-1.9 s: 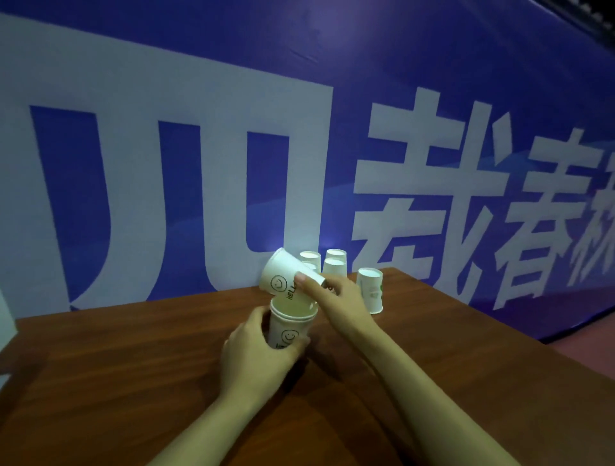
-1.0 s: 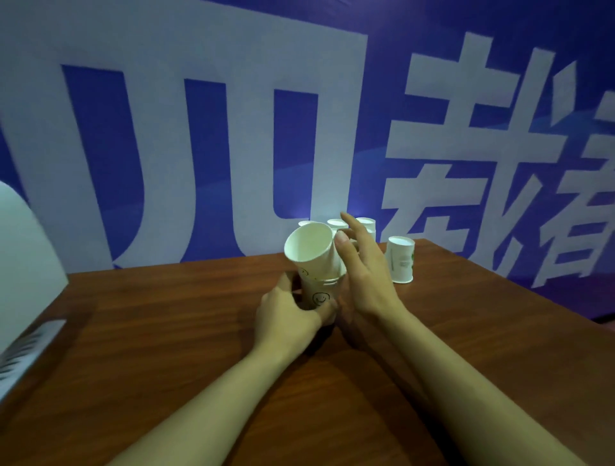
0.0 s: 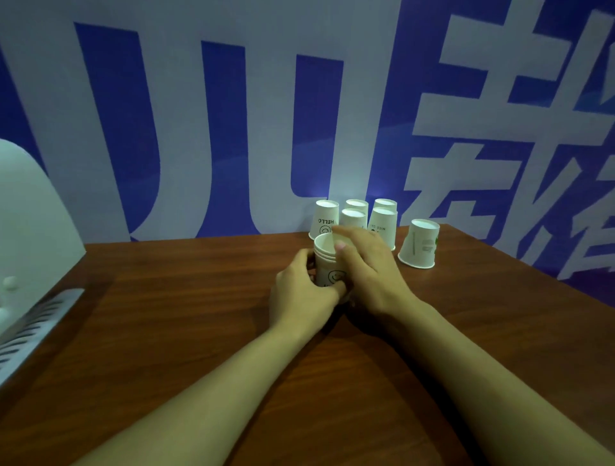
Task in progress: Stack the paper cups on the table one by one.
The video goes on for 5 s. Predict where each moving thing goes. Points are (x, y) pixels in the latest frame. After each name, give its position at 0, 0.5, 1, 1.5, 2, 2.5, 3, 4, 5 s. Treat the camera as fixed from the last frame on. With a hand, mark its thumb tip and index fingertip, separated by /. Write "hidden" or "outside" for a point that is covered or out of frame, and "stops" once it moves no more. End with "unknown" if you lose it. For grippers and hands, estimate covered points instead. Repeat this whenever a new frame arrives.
paper cup with green print: (420, 243) (419, 239) (400, 244) (368, 194) (325, 218) (324, 236) hidden hidden hidden
paper cup with blue print: (352, 221) (352, 221) (352, 221) (352, 221) (352, 221) (352, 221) (352, 221) (377, 211) (330, 214)
left hand: (347, 280)/(326, 253) (354, 278)/(323, 249) (357, 278)/(325, 251) (347, 274)/(316, 248) (340, 272)/(314, 246) (342, 275)/(317, 254) (345, 271)/(312, 248) (346, 275)/(316, 250) (345, 276)/(319, 252)
right hand: (341, 240)/(332, 225) (393, 235)/(453, 212) (383, 254)/(415, 235) (349, 204)/(371, 185) (313, 237)/(324, 206) (315, 231)/(322, 230) (361, 234)/(367, 206) (368, 222)/(378, 217) (326, 227)/(332, 197)

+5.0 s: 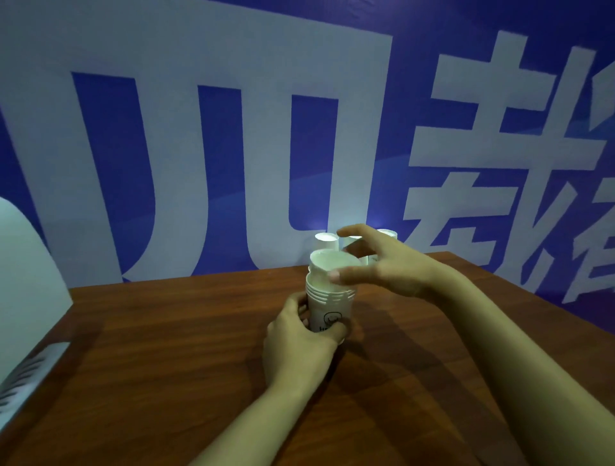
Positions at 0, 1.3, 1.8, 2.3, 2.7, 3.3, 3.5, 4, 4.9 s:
stack of white paper cups: (330, 305) (333, 301) (330, 300) (317, 297) (305, 293) (304, 293) (304, 293) (306, 293) (291, 289)
paper cup with percent sign: hidden (401, 274) (362, 223) (306, 258) (288, 255) hidden hidden hidden hidden
smiley HELLO paper cup: (326, 242) (326, 242) (326, 242) (326, 242) (326, 242) (330, 251) (335, 259) (347, 239) (276, 244)
left hand: (350, 320)/(321, 294) (352, 320)/(323, 298) (352, 318)/(321, 297) (335, 311)/(301, 288) (318, 310)/(286, 288) unknown
right hand: (328, 271)/(332, 236) (388, 276)/(413, 273) (360, 217)/(368, 202) (314, 263)/(321, 228) (306, 270)/(311, 269) (319, 269)/(341, 261) (324, 274)/(343, 241) (342, 245)/(362, 255) (284, 259)/(287, 229)

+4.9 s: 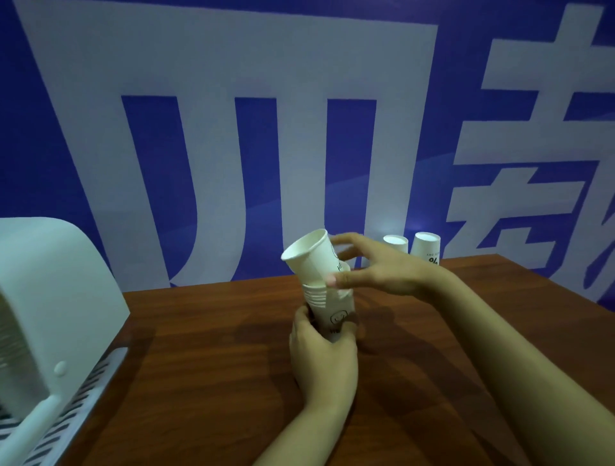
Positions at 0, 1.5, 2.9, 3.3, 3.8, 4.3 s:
stack of white paper cups: (330, 303) (352, 306) (350, 303) (356, 305) (355, 304) (355, 311)
smiley HELLO paper cup: (395, 247) (388, 267) (356, 270) hidden hidden hidden
paper cup with percent sign: (426, 250) (426, 250) (426, 250) (424, 252) (425, 270) (354, 251)
left hand: (355, 316)/(323, 301) (375, 328)/(343, 311) (373, 325)/(336, 307) stops
right hand: (324, 277)/(325, 241) (375, 279)/(400, 245) (375, 214)/(377, 208) (421, 262)/(427, 238) (413, 263)/(435, 269) (353, 251)/(357, 231)

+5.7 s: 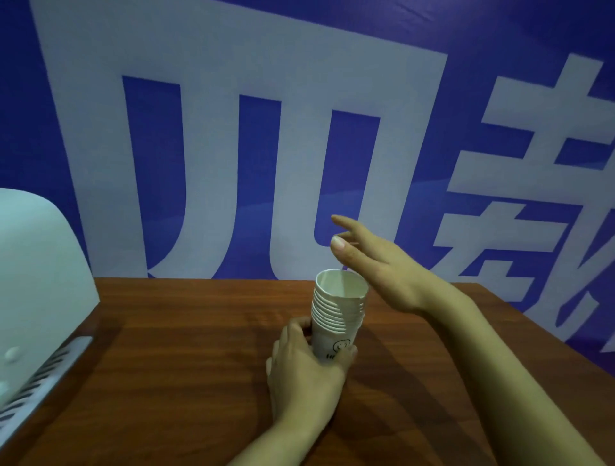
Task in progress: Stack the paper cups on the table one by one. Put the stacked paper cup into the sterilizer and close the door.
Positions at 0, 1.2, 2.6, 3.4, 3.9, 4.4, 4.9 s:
stack of white paper cups: (337, 315) outside outside outside outside outside outside
left hand: (358, 346)/(320, 324) outside outside outside outside outside outside
right hand: (329, 239)/(331, 212) (212, 434)/outside (197, 452)/outside (180, 448)/outside outside outside outside

